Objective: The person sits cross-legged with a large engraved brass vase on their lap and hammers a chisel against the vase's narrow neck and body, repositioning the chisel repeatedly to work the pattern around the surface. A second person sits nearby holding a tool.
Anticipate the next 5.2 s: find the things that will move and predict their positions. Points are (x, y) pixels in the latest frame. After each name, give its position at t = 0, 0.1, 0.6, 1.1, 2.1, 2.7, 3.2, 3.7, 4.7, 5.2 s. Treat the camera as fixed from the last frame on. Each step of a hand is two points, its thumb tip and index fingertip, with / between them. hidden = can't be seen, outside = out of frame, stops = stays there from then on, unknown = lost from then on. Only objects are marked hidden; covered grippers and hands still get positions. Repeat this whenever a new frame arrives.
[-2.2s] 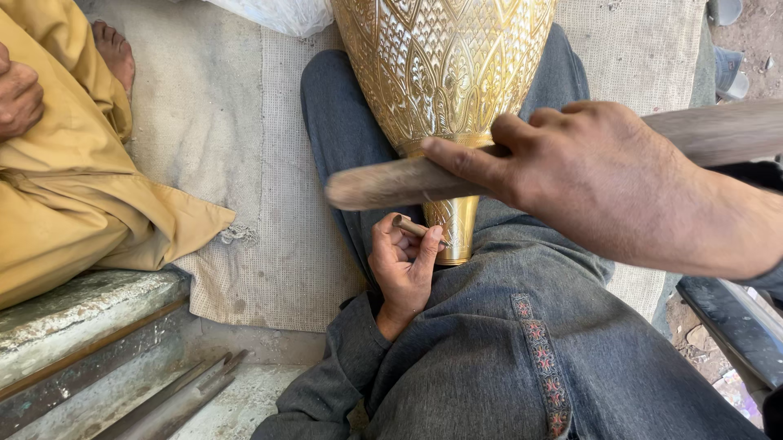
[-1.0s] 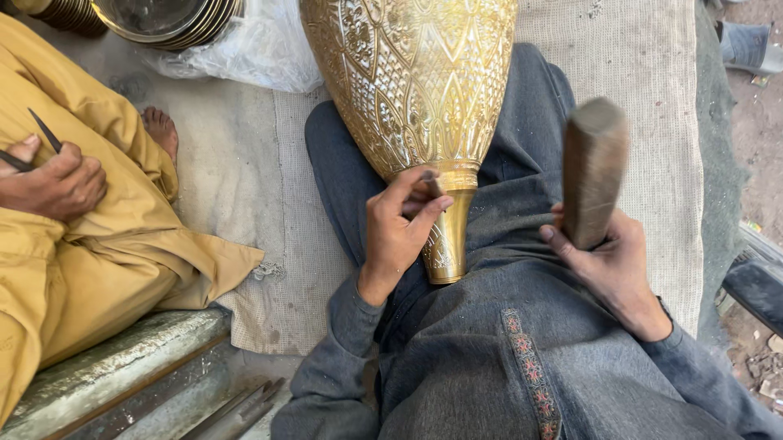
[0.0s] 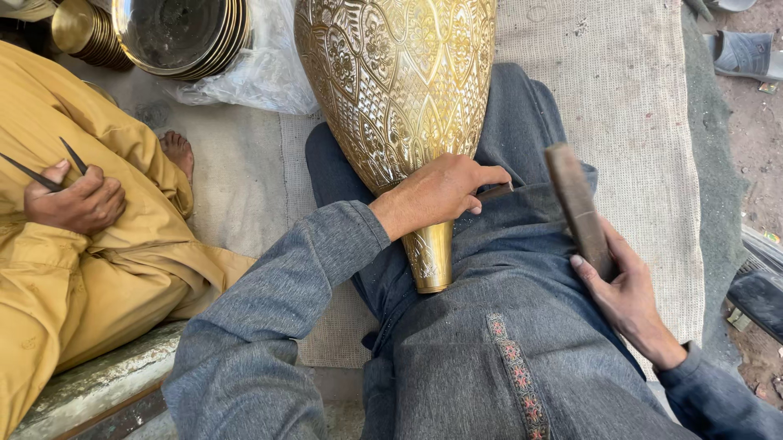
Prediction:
small metal chisel: (489, 194) (491, 193) (493, 192) (493, 189) (500, 186) (508, 186) (512, 185) (511, 184) (506, 186) (505, 187)
wooden mallet stick: (582, 220) (573, 228) (585, 225) (607, 213) (614, 210) (596, 215) (619, 203) (638, 197) (596, 209) (603, 200)
left hand: (483, 211)/(509, 181) (483, 210)/(509, 181) (483, 206)/(510, 181) (489, 204)/(509, 177) (495, 204)/(514, 178) (502, 207)/(520, 179) (510, 203)/(527, 173) (510, 202)/(525, 175) (505, 208)/(518, 177) (504, 210)/(519, 176)
right hand: (574, 265)/(594, 214) (570, 268)/(586, 217) (583, 269)/(601, 216) (584, 268)/(606, 215) (594, 261)/(620, 209) (599, 256)/(625, 208) (607, 253)/(637, 201) (608, 252)/(636, 199) (607, 253)/(631, 197) (610, 250)/(629, 195)

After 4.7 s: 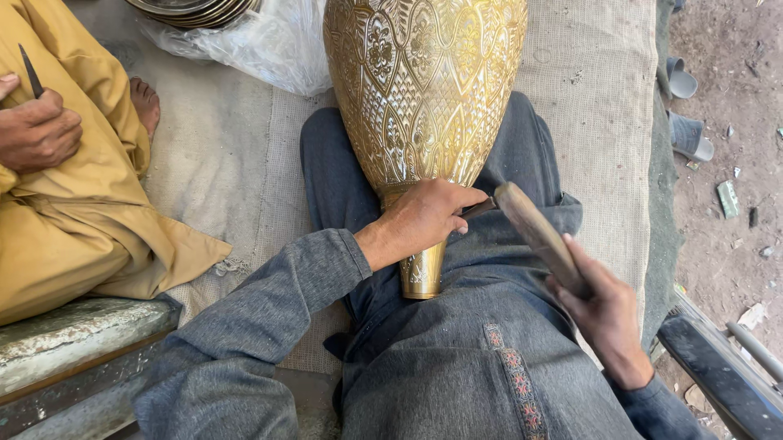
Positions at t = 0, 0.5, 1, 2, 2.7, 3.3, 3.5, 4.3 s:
engraved brass vase: (423, 101) (423, 101) (423, 101) (423, 101) (423, 101) (423, 101) (426, 98) (424, 125)
small metal chisel: (475, 209) (474, 210) (472, 211) (466, 215) (461, 220) (389, 211) (392, 247) hidden
wooden mallet stick: (547, 244) (555, 237) (570, 235) (573, 229) (561, 232) (547, 226) (543, 217) (540, 202)
left hand: (470, 230)/(487, 202) (470, 231)/(488, 202) (467, 232)/(486, 203) (465, 236)/(479, 204) (460, 241)/(472, 207) (401, 212)/(394, 197) (413, 245)/(393, 233) (455, 275)/(433, 251)
right hand: (551, 286)/(578, 239) (554, 284)/(577, 236) (555, 280)/(583, 231) (550, 285)/(565, 234) (553, 278)/(571, 230) (548, 272)/(568, 224) (525, 254)/(547, 227) (529, 241)/(554, 217)

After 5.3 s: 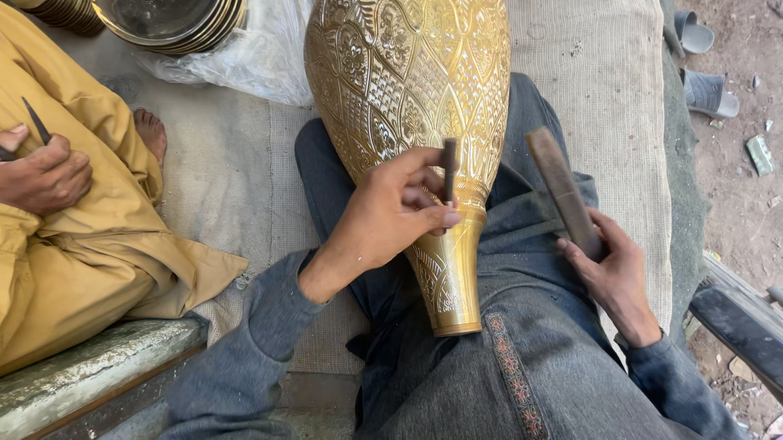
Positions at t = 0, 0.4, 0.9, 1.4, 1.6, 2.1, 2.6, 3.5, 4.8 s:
small metal chisel: (449, 178) (496, 190) (515, 199) (513, 193) (505, 192) (511, 201) (510, 197) (517, 198) (509, 200)
wooden mallet stick: (566, 199) (582, 215) (558, 232) (545, 232) (548, 225) (612, 223) (611, 212) (622, 212) (644, 199)
left hand: (459, 213)/(455, 160) (494, 215)/(503, 174) (508, 218)/(540, 183) (507, 218)/(533, 178) (496, 217)/(520, 177) (501, 223)/(535, 187) (499, 223)/(527, 187) (505, 222)/(536, 187) (501, 228)/(523, 186)
right hand: (561, 246)/(582, 209) (563, 257)/(585, 216) (548, 265)/(571, 210) (540, 272)/(557, 215) (541, 268)/(562, 214) (573, 257)/(609, 207) (585, 258)/(605, 210) (609, 262)/(630, 212) (619, 261)/(637, 202)

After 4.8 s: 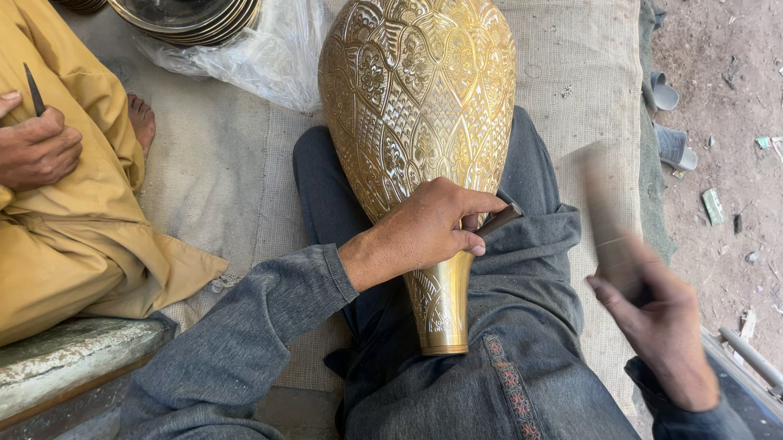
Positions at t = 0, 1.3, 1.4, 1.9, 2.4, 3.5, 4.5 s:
small metal chisel: (492, 225) (486, 229) (487, 231) (486, 227) (489, 230) (405, 233) (407, 229)
wooden mallet stick: (614, 236) (631, 226) (596, 245) (659, 221) (636, 225) (549, 137) (509, 97)
left hand: (482, 251)/(506, 213) (482, 256)/(503, 215) (481, 258)/(503, 216) (481, 255)/(504, 213) (484, 256)/(505, 216) (425, 234)/(392, 209) (432, 230)/(404, 206)
right hand: (588, 293)/(608, 238) (602, 292)/(621, 229) (603, 291)/(623, 229) (623, 270)/(649, 217) (620, 274)/(639, 212) (585, 171)/(559, 114) (500, 141)/(400, 134)

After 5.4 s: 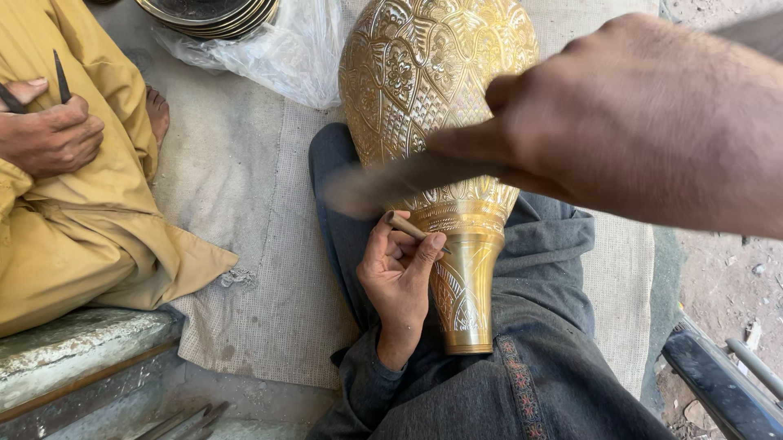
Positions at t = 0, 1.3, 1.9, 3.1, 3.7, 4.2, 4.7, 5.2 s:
small metal chisel: (414, 231) (421, 235) (430, 238) (409, 249) (407, 252) (374, 243) (379, 243) (385, 240)
wooden mallet stick: (551, 116) (504, 148) (532, 164) (551, 161) (554, 191) (568, 161) (563, 151) (558, 161)
left hand: (438, 236)/(412, 210) (443, 241)/(425, 221) (450, 244)/(431, 220) (428, 254)/(410, 230) (422, 257)/(405, 235) (399, 245)/(365, 220) (405, 245)/(375, 221) (407, 242)/(387, 230)
right hand: (530, 164)/(445, 142) (531, 194)/(463, 150) (545, 203)/(484, 151) (531, 212)/(468, 145) (552, 242)/(495, 168) (544, 187)/(498, 133) (508, 188)/(409, 149) (512, 202)/(416, 153)

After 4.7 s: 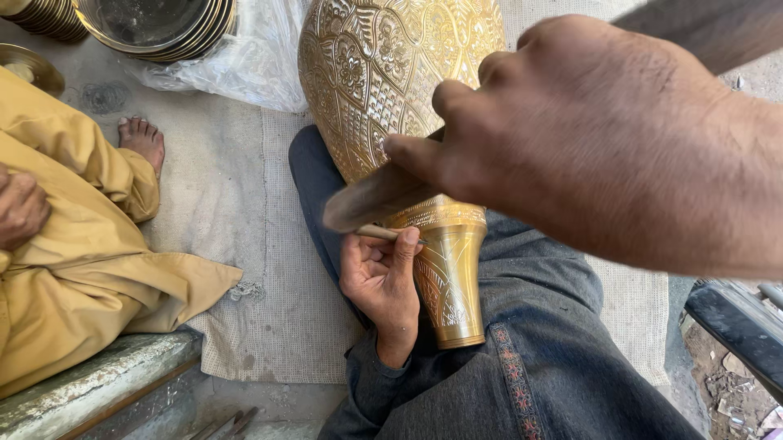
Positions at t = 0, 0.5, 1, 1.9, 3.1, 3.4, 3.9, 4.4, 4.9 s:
small metal chisel: (385, 233) (391, 230) (390, 231) (390, 230) (457, 209) (475, 210) (479, 211) (482, 212) (486, 213)
wooden mallet stick: (557, 112) (552, 124) (534, 130) (523, 137) (538, 185) (557, 202) (611, 211) (617, 201) (574, 222)
left hand: (411, 232)/(378, 213) (413, 228)/(392, 220) (415, 231)/(392, 217) (418, 235)/(389, 211) (464, 228)/(467, 179) (468, 231)/(488, 187) (473, 236)/(493, 193) (478, 237)/(494, 193) (482, 239)/(499, 194)
right hand: (504, 160)/(396, 136) (509, 174)/(403, 139) (492, 174)/(393, 131) (512, 165)/(414, 121) (538, 230)/(550, 155) (541, 252)/(567, 187) (573, 245)/(583, 223) (578, 248)/(599, 224) (579, 266)/(590, 212)

